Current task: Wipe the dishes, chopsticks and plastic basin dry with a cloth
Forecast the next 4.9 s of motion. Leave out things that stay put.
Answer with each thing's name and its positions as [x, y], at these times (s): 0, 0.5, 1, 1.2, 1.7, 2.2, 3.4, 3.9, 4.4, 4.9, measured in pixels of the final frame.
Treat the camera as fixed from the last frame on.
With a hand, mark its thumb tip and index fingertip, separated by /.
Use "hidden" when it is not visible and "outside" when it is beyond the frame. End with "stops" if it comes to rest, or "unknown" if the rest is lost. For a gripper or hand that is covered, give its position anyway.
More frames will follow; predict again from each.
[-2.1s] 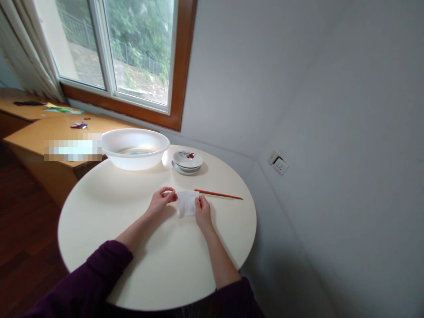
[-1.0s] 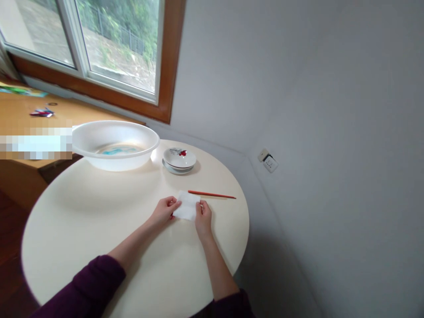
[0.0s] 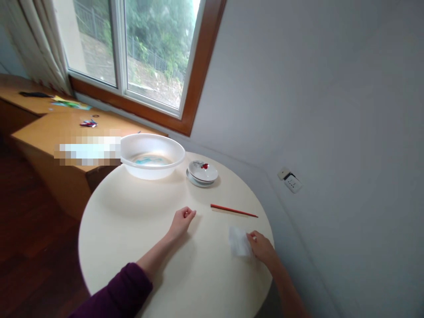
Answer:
left hand: [198, 211]/[191, 219] [174, 214]/[178, 201] [168, 222]/[174, 206] unknown
right hand: [248, 233]/[248, 239] [221, 221]/[219, 213] [183, 231]/[186, 213] [183, 230]/[186, 213] unknown

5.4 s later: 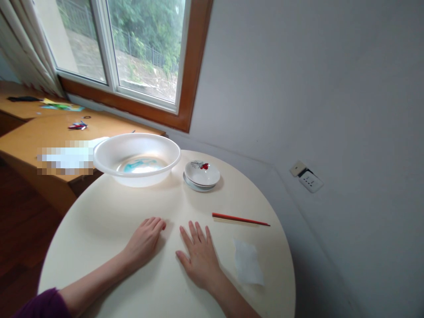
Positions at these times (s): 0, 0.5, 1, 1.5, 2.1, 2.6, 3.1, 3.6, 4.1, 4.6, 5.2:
left hand: [157, 233]/[164, 234] [157, 235]/[163, 236] [158, 230]/[163, 235] [160, 229]/[164, 234] [163, 228]/[164, 236] [163, 229]/[164, 236] [175, 201]/[174, 204] [191, 189]/[189, 172] [197, 189]/[193, 170] [197, 186]/[193, 177] [197, 184]/[191, 179]
right hand: [177, 253]/[180, 228] [177, 252]/[179, 228] [191, 243]/[188, 248] [192, 240]/[188, 247] [191, 242]/[188, 246] [191, 244]/[188, 247] [191, 251]/[190, 252] [183, 257]/[190, 252] [183, 258]/[191, 252] [184, 257]/[192, 253] [185, 254]/[192, 254]

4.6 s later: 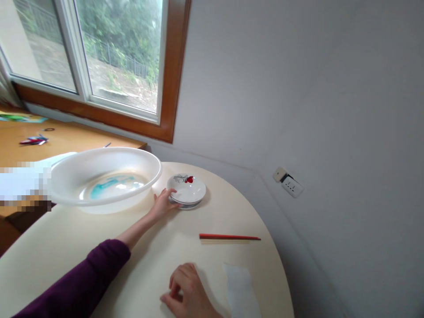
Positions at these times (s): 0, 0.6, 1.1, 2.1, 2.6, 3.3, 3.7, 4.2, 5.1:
white dishes with red flower pattern: [186, 188] [186, 188] [186, 188] [185, 186] [184, 185] [195, 184] [215, 189] [225, 200] [226, 203]
left hand: [181, 204]/[177, 193] [181, 202]/[174, 197] [181, 202]/[174, 198] [179, 197]/[174, 196] [180, 197]/[173, 197] [189, 196]/[183, 193] [207, 203]/[202, 198] [216, 211]/[212, 207] [220, 216]/[213, 211]
right hand: [166, 301]/[174, 296] [167, 296]/[175, 297] [166, 298]/[174, 297] [164, 297]/[174, 297] [165, 299]/[175, 297] [173, 288]/[178, 293] [181, 280]/[184, 293] [185, 278]/[187, 295] [181, 279]/[186, 295]

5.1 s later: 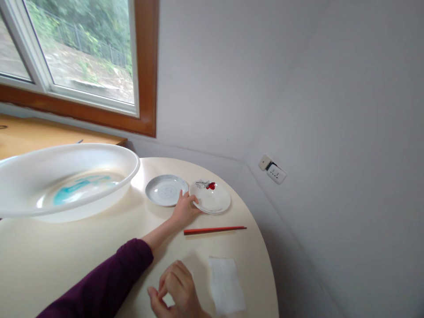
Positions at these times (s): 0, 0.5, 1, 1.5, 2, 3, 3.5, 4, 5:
pair of red-brown chopsticks: [215, 230] [215, 230] [215, 230] [215, 230] [210, 225] [178, 163] [170, 174] [170, 177] [170, 182]
left hand: [205, 210]/[198, 205] [207, 211]/[201, 202] [203, 213]/[200, 190] [194, 237]/[198, 222] [194, 233]/[198, 226] [172, 184]/[173, 182] [163, 188]/[162, 177] unknown
right hand: [158, 285]/[162, 302] [158, 285]/[161, 301] [160, 283]/[162, 299] [163, 279]/[166, 297] [164, 276]/[166, 294] [161, 282]/[163, 298] stops

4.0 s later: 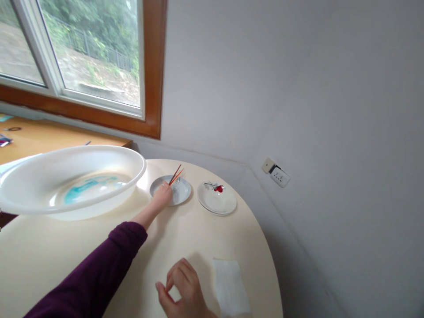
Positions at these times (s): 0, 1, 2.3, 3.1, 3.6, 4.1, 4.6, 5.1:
white cloth: [231, 285] [231, 285] [231, 285] [231, 285] [188, 230] [156, 188] [131, 155] [93, 194]
pair of red-brown chopsticks: [174, 178] [174, 183] [173, 185] [168, 185] stops
right hand: [165, 281]/[168, 295] [166, 279]/[168, 294] [167, 280]/[169, 293] [209, 265]/[212, 262] unknown

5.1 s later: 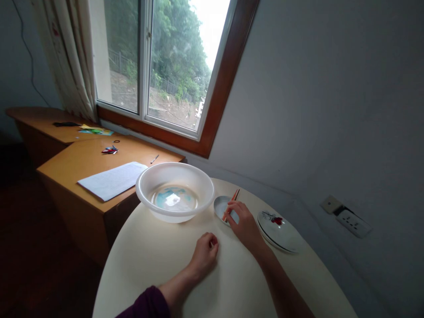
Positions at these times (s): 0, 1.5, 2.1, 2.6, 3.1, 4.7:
left hand: [216, 245]/[215, 247] [207, 300]/[218, 269] [207, 300]/[219, 272] [209, 300]/[219, 271] [207, 300]/[218, 271] [169, 219]/[168, 209]
right hand: [227, 212]/[226, 212] [249, 316]/[240, 282] unknown

